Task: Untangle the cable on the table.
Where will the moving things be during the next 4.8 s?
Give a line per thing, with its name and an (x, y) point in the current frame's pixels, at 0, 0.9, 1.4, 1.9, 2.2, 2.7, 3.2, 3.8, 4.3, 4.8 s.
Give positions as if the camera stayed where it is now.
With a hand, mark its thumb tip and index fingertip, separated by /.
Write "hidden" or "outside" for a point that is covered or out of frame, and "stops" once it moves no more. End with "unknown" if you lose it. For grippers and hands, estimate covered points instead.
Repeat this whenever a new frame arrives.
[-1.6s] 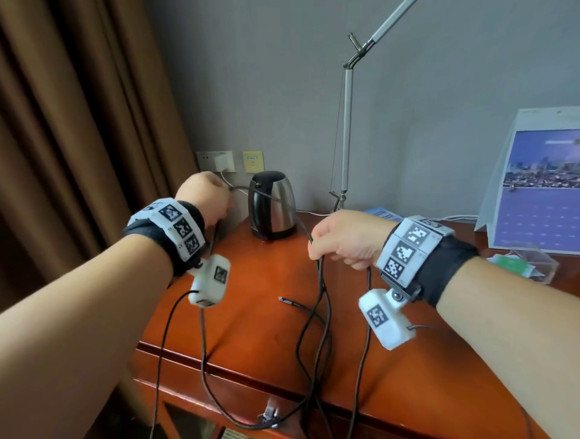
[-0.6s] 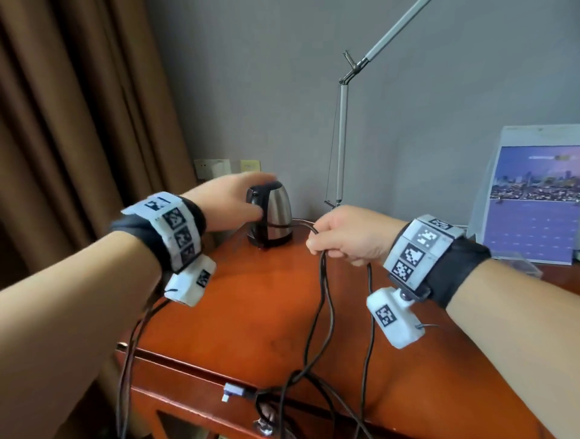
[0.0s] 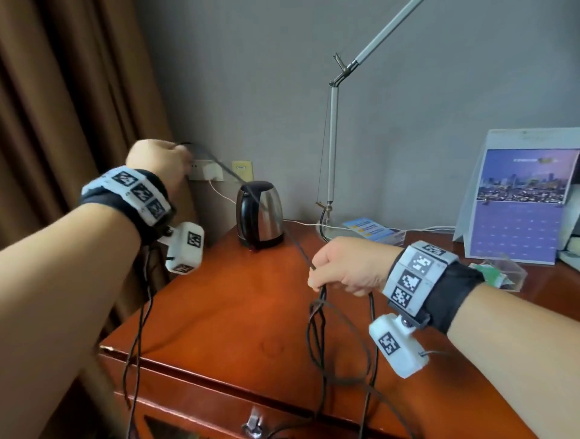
black braided cable: (319, 299) (316, 293) (335, 302) (322, 285) (316, 291) (313, 286) (306, 280) (290, 266) (287, 270) (302, 262)
left hand: (185, 152)/(188, 161) (257, 192)/(257, 202) (166, 209)/(170, 210) (289, 285)/(284, 279) (288, 216)/(281, 233) (147, 167)/(153, 181) (282, 255)/(307, 234) (186, 173)/(190, 192) (242, 237)/(258, 195) (297, 225)/(287, 231)
right hand: (313, 288)/(316, 287) (313, 264)/(325, 267) (336, 265)/(323, 268) (326, 227)/(320, 216) (318, 240)/(314, 229) (311, 299)/(316, 303) (306, 239)/(301, 247) (322, 236)/(323, 244) (311, 187)/(310, 208) (332, 174)/(336, 188)

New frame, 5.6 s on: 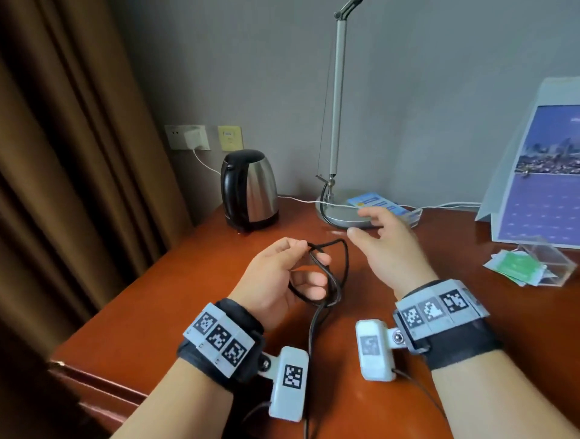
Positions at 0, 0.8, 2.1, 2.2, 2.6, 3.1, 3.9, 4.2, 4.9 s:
black braided cable: (328, 281) (315, 264) (340, 295) (335, 284) (322, 272) (317, 271) (320, 268) (321, 263) (313, 265)
left hand: (307, 243)/(311, 249) (279, 233)/(286, 227) (316, 248)/(322, 259) (327, 265)/(331, 266) (317, 260)/(309, 247) (316, 252)/(308, 247) (319, 258)/(301, 256) (319, 256)/(315, 248) (310, 248)/(294, 250)
right hand: (349, 226)/(354, 216) (361, 228)/(359, 228) (350, 234)/(355, 239) (363, 224)/(365, 230) (325, 263)/(325, 280) (317, 258)/(312, 269) (317, 254)/(316, 276) (316, 272)/(314, 284) (321, 268)/(311, 274)

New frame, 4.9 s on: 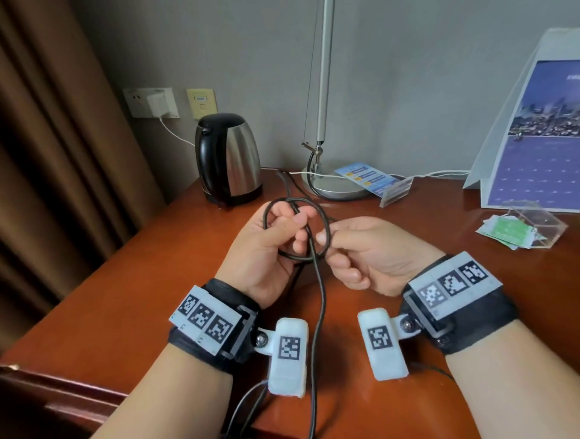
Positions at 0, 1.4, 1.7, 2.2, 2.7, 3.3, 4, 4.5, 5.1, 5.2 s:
black braided cable: (310, 237) (348, 235) (327, 218) (326, 217) (357, 243) (323, 219) (362, 248) (321, 221) (336, 222) (344, 234)
left hand: (306, 219)/(290, 221) (340, 274)/(347, 263) (328, 246)/(326, 237) (326, 239)/(325, 229) (340, 269)/(353, 256) (304, 221)/(311, 213) (350, 303)/(357, 292) (300, 226)/(301, 217) (338, 254)/(344, 222) (343, 274)/(358, 247)
right hand: (318, 240)/(307, 248) (392, 185)/(390, 189) (328, 220)/(327, 231) (316, 269)/(319, 272) (380, 189)/(379, 201) (323, 246)/(312, 249) (406, 183)/(400, 185) (326, 233)/(320, 254) (344, 206)/(338, 218) (375, 188)/(368, 198)

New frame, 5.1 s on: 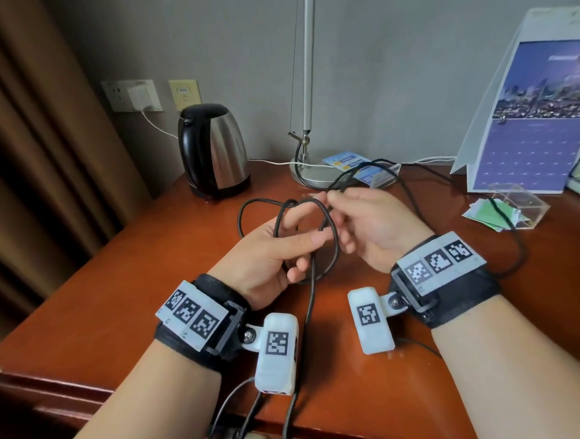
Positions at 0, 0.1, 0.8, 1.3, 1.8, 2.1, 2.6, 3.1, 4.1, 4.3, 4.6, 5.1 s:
black braided cable: (322, 210) (330, 222) (314, 215) (327, 222) (319, 209) (328, 221) (311, 222) (216, 196) (108, 217) (33, 201) outside (220, 88)
left hand: (324, 241)/(329, 209) (330, 261)/(344, 234) (303, 219)/(312, 207) (327, 259)/(339, 253) (308, 221)/(315, 216) (303, 219)/(323, 211) (273, 191)/(280, 198) (182, 106)/(184, 120) unknown
right hand: (330, 194)/(325, 206) (361, 175)/(354, 184) (298, 243)/(297, 259) (358, 179)/(352, 188) (301, 238)/(300, 251) (365, 169)/(358, 179) (378, 104)/(372, 119) outside (101, 227)/(74, 202) (76, 161)/(104, 191) outside/(211, 17) (195, 35)/(224, 86)

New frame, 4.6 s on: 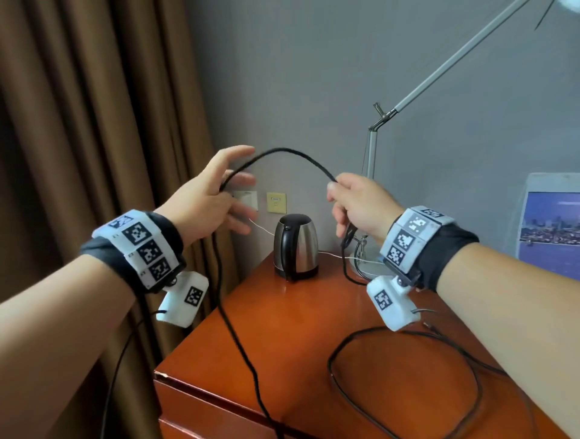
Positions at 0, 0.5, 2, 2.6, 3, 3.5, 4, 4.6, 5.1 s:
black braided cable: (328, 174) (330, 229) (316, 226) (355, 232) (361, 214) (335, 217) (359, 284) (342, 236) (329, 236)
left hand: (227, 202)/(252, 154) (243, 267)/(252, 224) (280, 230)/(277, 202) (196, 205)/(201, 218) (125, 224)/(112, 212) (324, 220)/(312, 239) (285, 225)/(267, 200) (243, 181)/(242, 199) (302, 205)/(298, 230)
right hand: (333, 189)/(333, 202) (322, 207)/(332, 228) (327, 226)/(325, 240) (367, 241)/(378, 252) (381, 230)/(385, 241) (338, 223)/(345, 231) (360, 205)/(363, 215) (352, 251)/(359, 266) (334, 181)/(328, 191)

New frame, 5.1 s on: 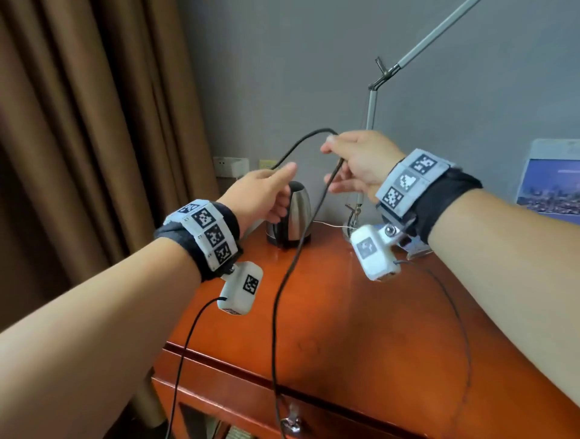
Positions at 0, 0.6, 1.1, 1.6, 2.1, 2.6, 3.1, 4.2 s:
black braided cable: (322, 199) (279, 215) (239, 248) (305, 189) (312, 187) (363, 177) (377, 220) (348, 249)
left hand: (294, 165)/(289, 192) (277, 242)/(278, 245) (262, 205)/(264, 214) (233, 218)/(236, 231) (294, 188)/(294, 196) (323, 193)/(333, 204) (338, 211)/(351, 199) (305, 245)/(274, 220)
right hand: (329, 139)/(322, 151) (355, 134)/(352, 143) (267, 213)/(266, 213) (393, 171)/(396, 173) (318, 187)/(322, 204) (358, 201)/(364, 206) (385, 239)/(382, 245) (379, 248)/(379, 254)

